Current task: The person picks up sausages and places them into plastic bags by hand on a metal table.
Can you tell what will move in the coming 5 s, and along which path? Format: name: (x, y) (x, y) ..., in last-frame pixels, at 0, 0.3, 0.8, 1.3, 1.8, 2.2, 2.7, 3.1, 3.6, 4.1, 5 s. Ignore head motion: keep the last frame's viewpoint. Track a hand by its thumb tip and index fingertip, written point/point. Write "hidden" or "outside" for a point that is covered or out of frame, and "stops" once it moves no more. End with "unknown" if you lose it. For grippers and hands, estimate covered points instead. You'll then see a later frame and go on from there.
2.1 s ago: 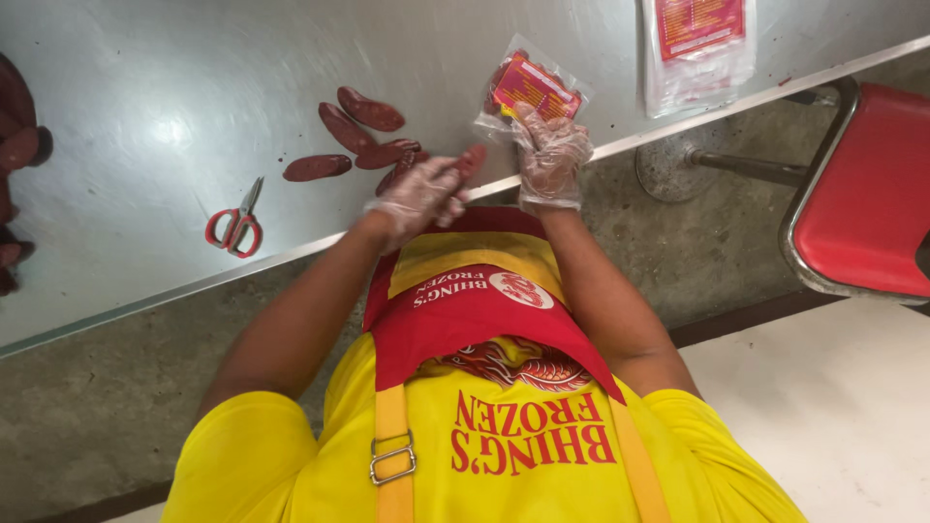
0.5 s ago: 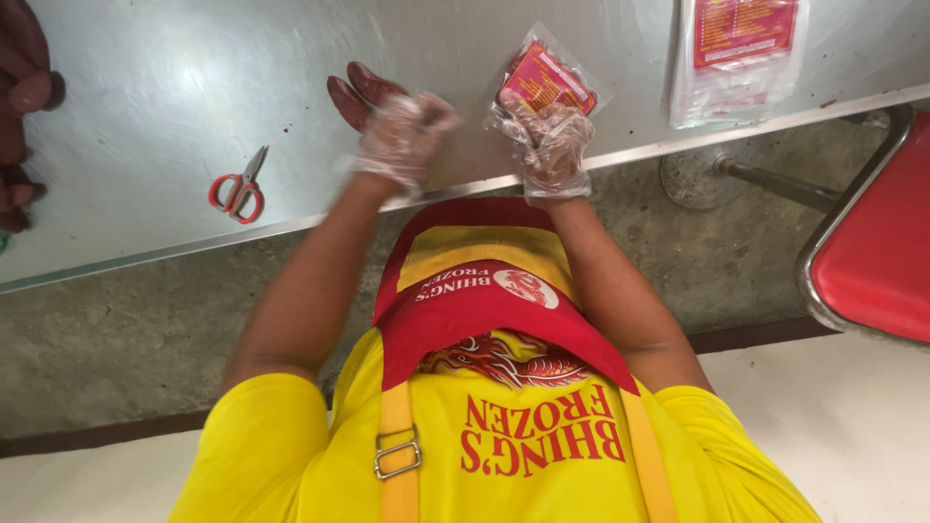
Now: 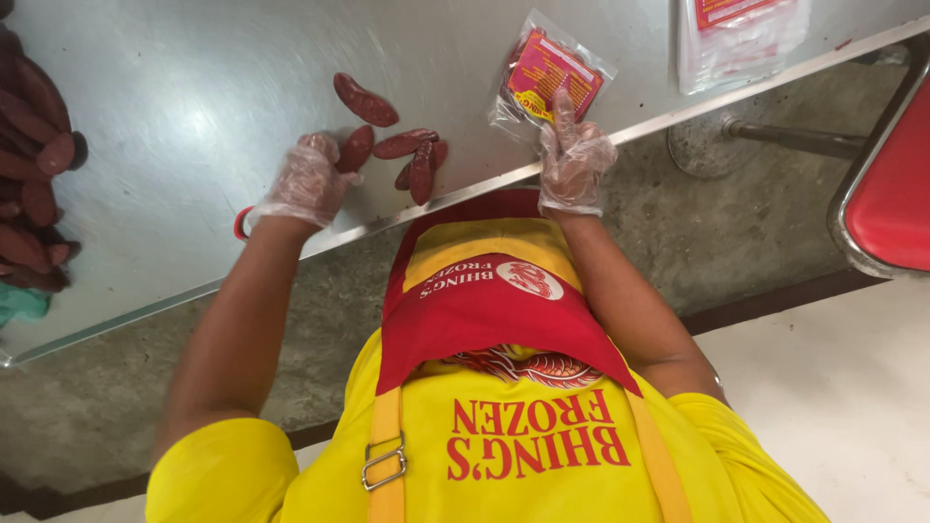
labelled plastic bag of sausage slices: (552, 77) (547, 81) (542, 82) (551, 94) (546, 94) (542, 88) (543, 90) (543, 88) (545, 90) (531, 86) (544, 77)
red sausage slice: (356, 148) (369, 151) (530, 149) hidden hidden hidden hidden hidden hidden hidden hidden
red sausage slice: (365, 100) (365, 100) (365, 100) (365, 100) (365, 100) (365, 100) (365, 100) (365, 100) (365, 100) (365, 100) (470, 163)
red sausage slice: (404, 144) (404, 144) (404, 144) (404, 144) (506, 179) hidden hidden hidden hidden hidden hidden
red sausage slice: (421, 174) (421, 174) (421, 174) (421, 174) (421, 174) (412, 185) (494, 179) hidden hidden hidden hidden
red sausage slice: (408, 174) (408, 174) (408, 174) (408, 174) (408, 174) (408, 174) (408, 174) (408, 174) (447, 191) hidden hidden
left hand: (358, 179)/(334, 151) (364, 177)/(351, 165) (507, 159)/(518, 155) (440, 164)/(459, 130) (474, 185)/(479, 177) (474, 184)/(472, 163) (471, 187)/(471, 174) (501, 132)/(507, 133) (438, 214)/(424, 193) (520, 135)/(524, 149) (460, 178)/(453, 173)
right hand: (544, 129)/(559, 93) (538, 133)/(551, 98) (530, 143)/(537, 111) (534, 155)/(553, 111) (528, 149)/(525, 119) (522, 144)/(523, 110) (518, 137)/(510, 109) (516, 153)/(505, 121) (532, 149)/(541, 110) (523, 149)/(519, 120) (526, 129)/(521, 102)

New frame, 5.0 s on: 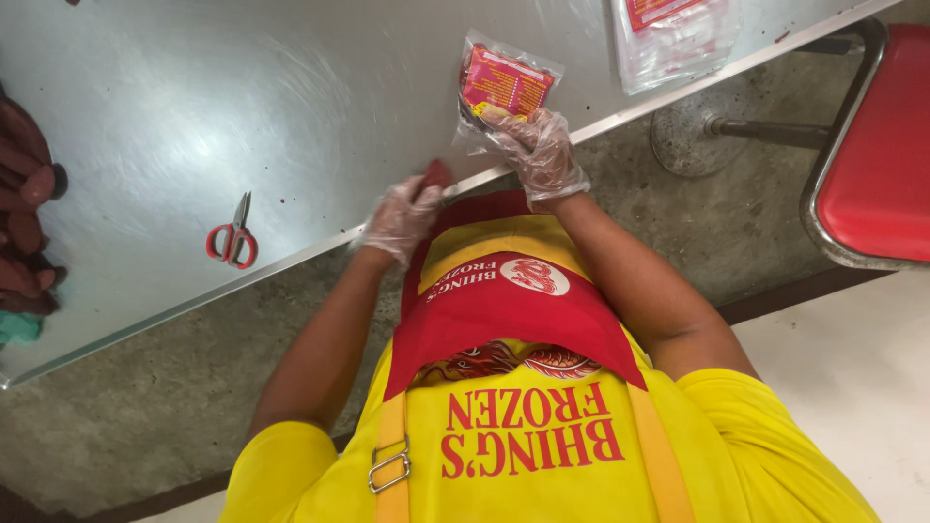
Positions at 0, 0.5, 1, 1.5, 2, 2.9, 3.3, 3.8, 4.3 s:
labelled plastic bag of sausage slices: (506, 87) (486, 91) (491, 96) (511, 114) (529, 132) (580, 79) (600, 107) (516, 27) (536, 51)
left hand: (440, 190)/(436, 186) (482, 165)/(492, 161) (448, 131)/(433, 127) (492, 154)/(480, 115) (492, 112)/(507, 97) (572, 92)/(566, 101) (593, 60)/(599, 62) (487, 31)/(496, 23) (502, 33)/outside
right hand: (494, 138)/(486, 114) (476, 148)/(465, 125) (485, 156)/(470, 127) (540, 161)/(524, 113) (555, 119)/(546, 76) (616, 57)/(557, 60) (542, 102)/(524, 78) (522, 30)/(512, 20) (531, 11)/(533, 6)

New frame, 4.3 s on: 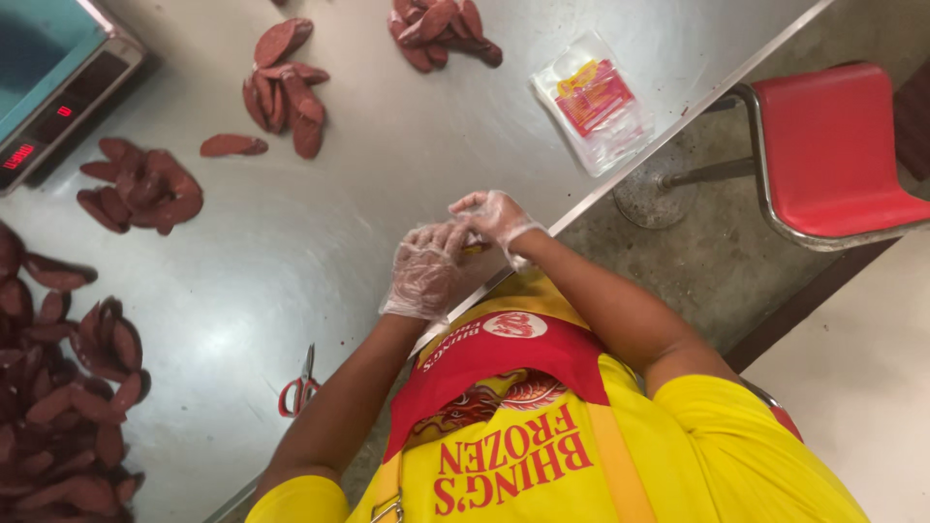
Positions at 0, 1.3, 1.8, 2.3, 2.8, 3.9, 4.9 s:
labelled plastic bag of sausage slices: (474, 241) outside hidden hidden hidden hidden hidden
labelled clear plastic bag: hidden hidden hidden hidden hidden (556, 67) (548, 86)
bunch of red sausage slices: (442, 32) (442, 32) (442, 32) (423, 17) (413, 162) (483, 63) (483, 63)
left hand: (444, 241)/(448, 215) outside outside outside (453, 183)/(453, 171) (440, 167)/(438, 164) (555, 102)/(544, 99)
right hand: (460, 217)/(460, 211) outside outside (590, 58)/(590, 64) (596, 160)/(600, 162) (567, 106)/(563, 71) (594, 58)/(591, 57)

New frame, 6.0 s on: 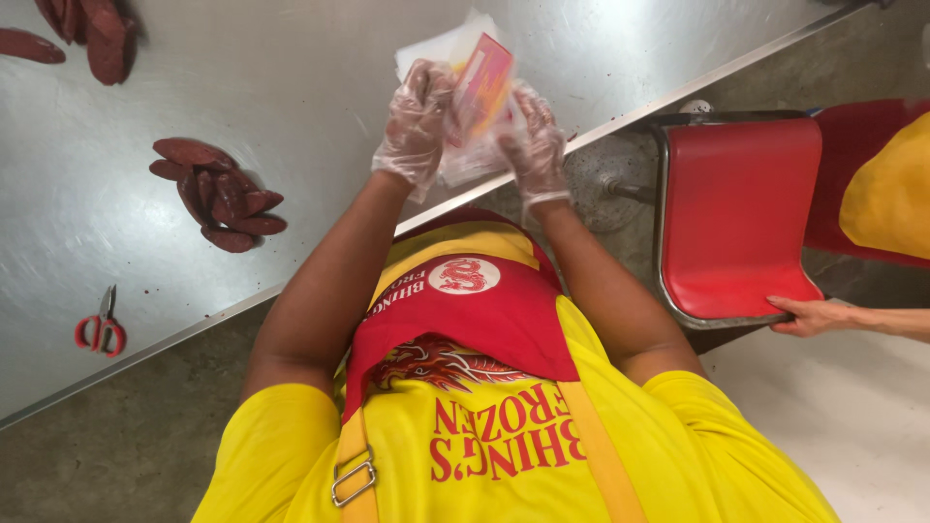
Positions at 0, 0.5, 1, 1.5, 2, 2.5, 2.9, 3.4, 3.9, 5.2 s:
labelled clear plastic bag: (480, 87) (453, 102) (384, 114) (418, 191) (420, 184) (411, 182) (375, 172) (354, 173) (283, 117) (291, 114)
red-handled scissors: (103, 325) (103, 325) (103, 325) (103, 325) (103, 325) (103, 325) (103, 325) (118, 271) outside outside
bunch of red sausage slices: (217, 192) (217, 192) (217, 192) (159, 90) (213, 178) (135, 259) (129, 258) (97, 201) stops
left hand: (446, 80)/(448, 89) (455, 108)/(416, 92) (349, 129)/(349, 124) (259, 54)/(235, 25) (354, 206)/(350, 177) (240, 281)/(239, 250) (239, 270)/(230, 216) (174, 267)/(155, 254) (142, 243)/(126, 222) (306, 192)/(296, 188)
right hand: (496, 127)/(520, 79) (468, 121)/(485, 125) (398, 150)/(410, 152) (455, 198)/(457, 191) (454, 183)/(459, 175) (452, 183)/(453, 170) (411, 184)/(409, 162) (376, 188)/(384, 172) (343, 145)/(307, 134) (305, 148)/(279, 123)

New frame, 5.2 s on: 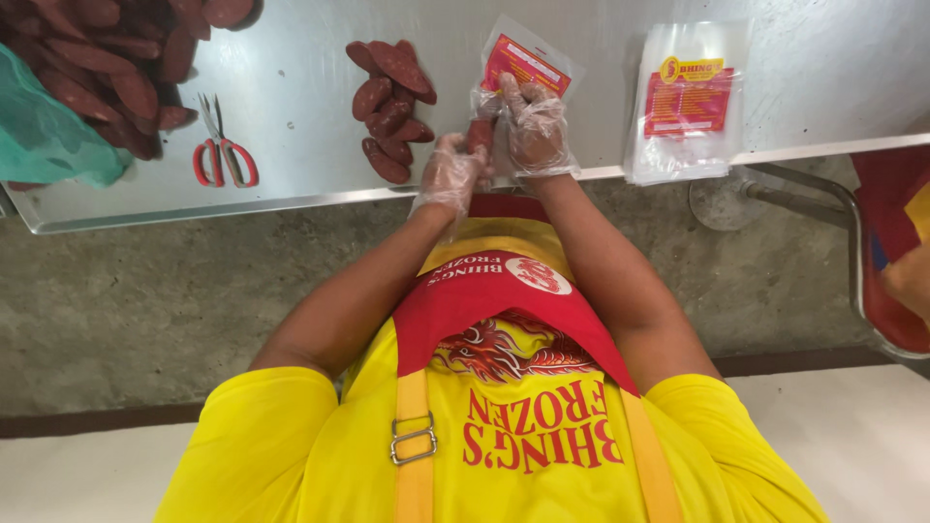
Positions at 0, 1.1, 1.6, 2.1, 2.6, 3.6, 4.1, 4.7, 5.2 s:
labelled clear plastic bag: (525, 73) (517, 78) (498, 68) (488, 72) (494, 75) (476, 69) (467, 75) (497, 69) (513, 56)
red sausage slice: hidden hidden (337, 85) (325, 85) (342, 120) (450, 113) hidden hidden hidden
red sausage slice: hidden hidden (363, 58) (363, 58) (363, 58) (363, 58) (363, 58) (363, 58) (412, 13)
left hand: (485, 150)/(473, 141) (401, 87)/(385, 60) (468, 131)/(476, 132) (367, 86)/(364, 81) (365, 109)/(364, 108) (465, 132)/(449, 102) (457, 138)/(450, 129) (403, 79)/(381, 64) (435, 74)/(410, 39)
right hand: (510, 108)/(504, 76) (505, 108)/(510, 75) (482, 103)/(481, 77) (469, 109)/(465, 82) (504, 131)/(502, 87) (481, 132)/(479, 76) (464, 143)/(458, 91) (533, 89)/(522, 87) (534, 73)/(523, 69)

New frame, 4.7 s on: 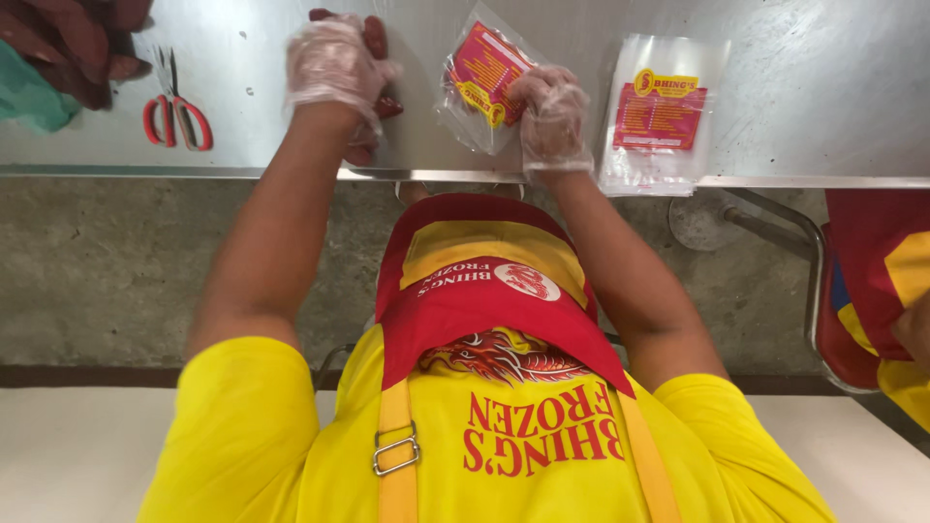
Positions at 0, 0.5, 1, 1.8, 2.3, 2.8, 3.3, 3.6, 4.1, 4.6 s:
labelled clear plastic bag: (487, 76) (504, 62) (479, 63) (435, 62) (447, 54) (471, 49) (474, 29) (491, 26) (517, 39) (493, 30)
red sausage slice: (375, 39) (397, 12) (453, 124) hidden hidden hidden hidden hidden hidden hidden
red sausage slice: hidden hidden hidden hidden hidden (328, 33) (439, 108) hidden hidden hidden
red sausage slice: (325, 17) (325, 17) (325, 17) (325, 17) (325, 17) (325, 17) (325, 17) (325, 17) (346, 23) hidden
left hand: (386, 75)/(362, 56) (421, 74)/(395, 33) (428, 132)/(428, 133) (414, 105)/(414, 96) (350, 80)/(340, 50) (355, 63)/(343, 42) (429, 114)/(421, 119) (455, 80)/(459, 79) (349, 20)/(339, 25) (453, 84)/(452, 75)
right hand: (523, 99)/(512, 97) (526, 82)/(515, 77) (506, 42)/(487, 40) (381, 135)/(351, 89) (429, 20)/(416, 12) (459, 83)/(492, 29) (456, 94)/(453, 59) (469, 96)/(469, 57) (476, 81)/(477, 48) (454, 87)/(453, 48)

